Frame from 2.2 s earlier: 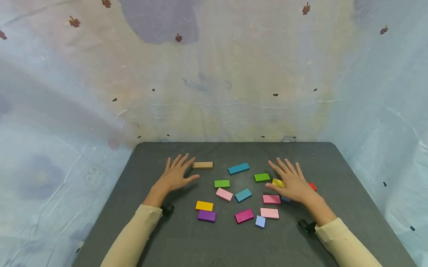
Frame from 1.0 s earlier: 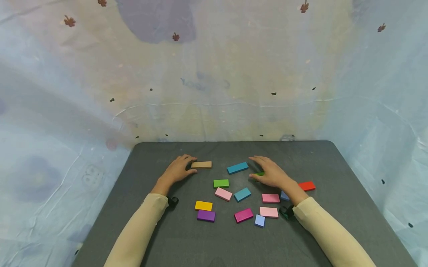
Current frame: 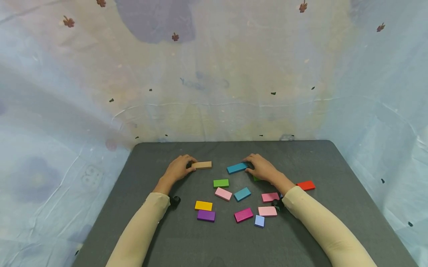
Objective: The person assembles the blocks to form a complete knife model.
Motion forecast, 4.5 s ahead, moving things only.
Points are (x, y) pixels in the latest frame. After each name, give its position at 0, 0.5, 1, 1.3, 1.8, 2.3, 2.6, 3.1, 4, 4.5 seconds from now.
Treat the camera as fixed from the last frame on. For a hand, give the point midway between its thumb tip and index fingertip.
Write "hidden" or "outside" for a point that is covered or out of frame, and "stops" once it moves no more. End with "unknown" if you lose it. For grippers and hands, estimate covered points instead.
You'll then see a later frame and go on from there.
long tan wooden block: (201, 165) (203, 167) (206, 171) (207, 172) (210, 173) stops
left hand: (193, 166) (194, 169) (197, 173) (199, 174) (201, 175) stops
right hand: (242, 167) (242, 169) (242, 173) (241, 174) (239, 175) (238, 175) (238, 175) (238, 174) (265, 171) (263, 176)

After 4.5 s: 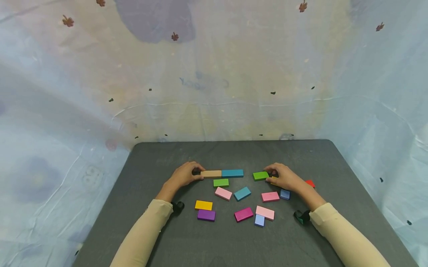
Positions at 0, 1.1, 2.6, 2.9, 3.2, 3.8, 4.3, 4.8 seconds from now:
green block: (261, 176) (253, 172) stops
yellow block: (280, 182) (280, 182) (280, 182) (280, 182) (280, 182) (277, 182) (278, 180) (273, 175)
right hand: (263, 176) (255, 172) (261, 173) (270, 175) (276, 179) (279, 185) (279, 184) (274, 176)

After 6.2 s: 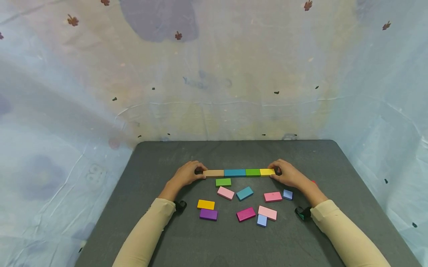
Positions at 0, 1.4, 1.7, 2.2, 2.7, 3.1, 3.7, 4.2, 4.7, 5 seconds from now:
rose pink block: (273, 197) (273, 197) (273, 197) (274, 192) (280, 179) (282, 173) stops
right hand: (268, 173) (273, 196) (272, 198) (273, 193) (279, 180) (282, 174) (284, 172) (282, 172) stops

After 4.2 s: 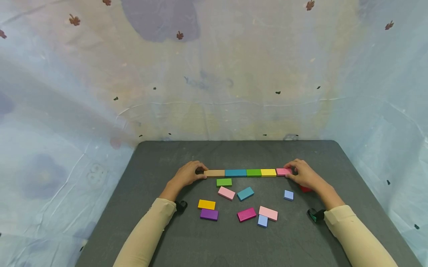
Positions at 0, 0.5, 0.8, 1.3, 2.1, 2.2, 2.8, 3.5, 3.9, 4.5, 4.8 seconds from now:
short blue block: (245, 194) (245, 194) (245, 194) (245, 194) (245, 194) (245, 194) (246, 194) (249, 188) (254, 182) stops
right hand: (283, 173) (281, 173) (281, 173) (275, 170) (254, 187) (253, 189) (247, 193) (252, 188) (256, 183) stops

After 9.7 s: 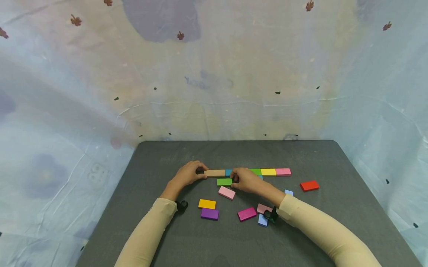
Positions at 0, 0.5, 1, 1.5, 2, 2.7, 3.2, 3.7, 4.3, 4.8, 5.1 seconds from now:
green block: (225, 182) (230, 181) (238, 179) stops
right hand: (229, 183) (234, 181) (242, 180) (244, 180) (245, 180) (245, 180) (245, 180) (252, 183) (264, 206) (267, 215) (268, 214)

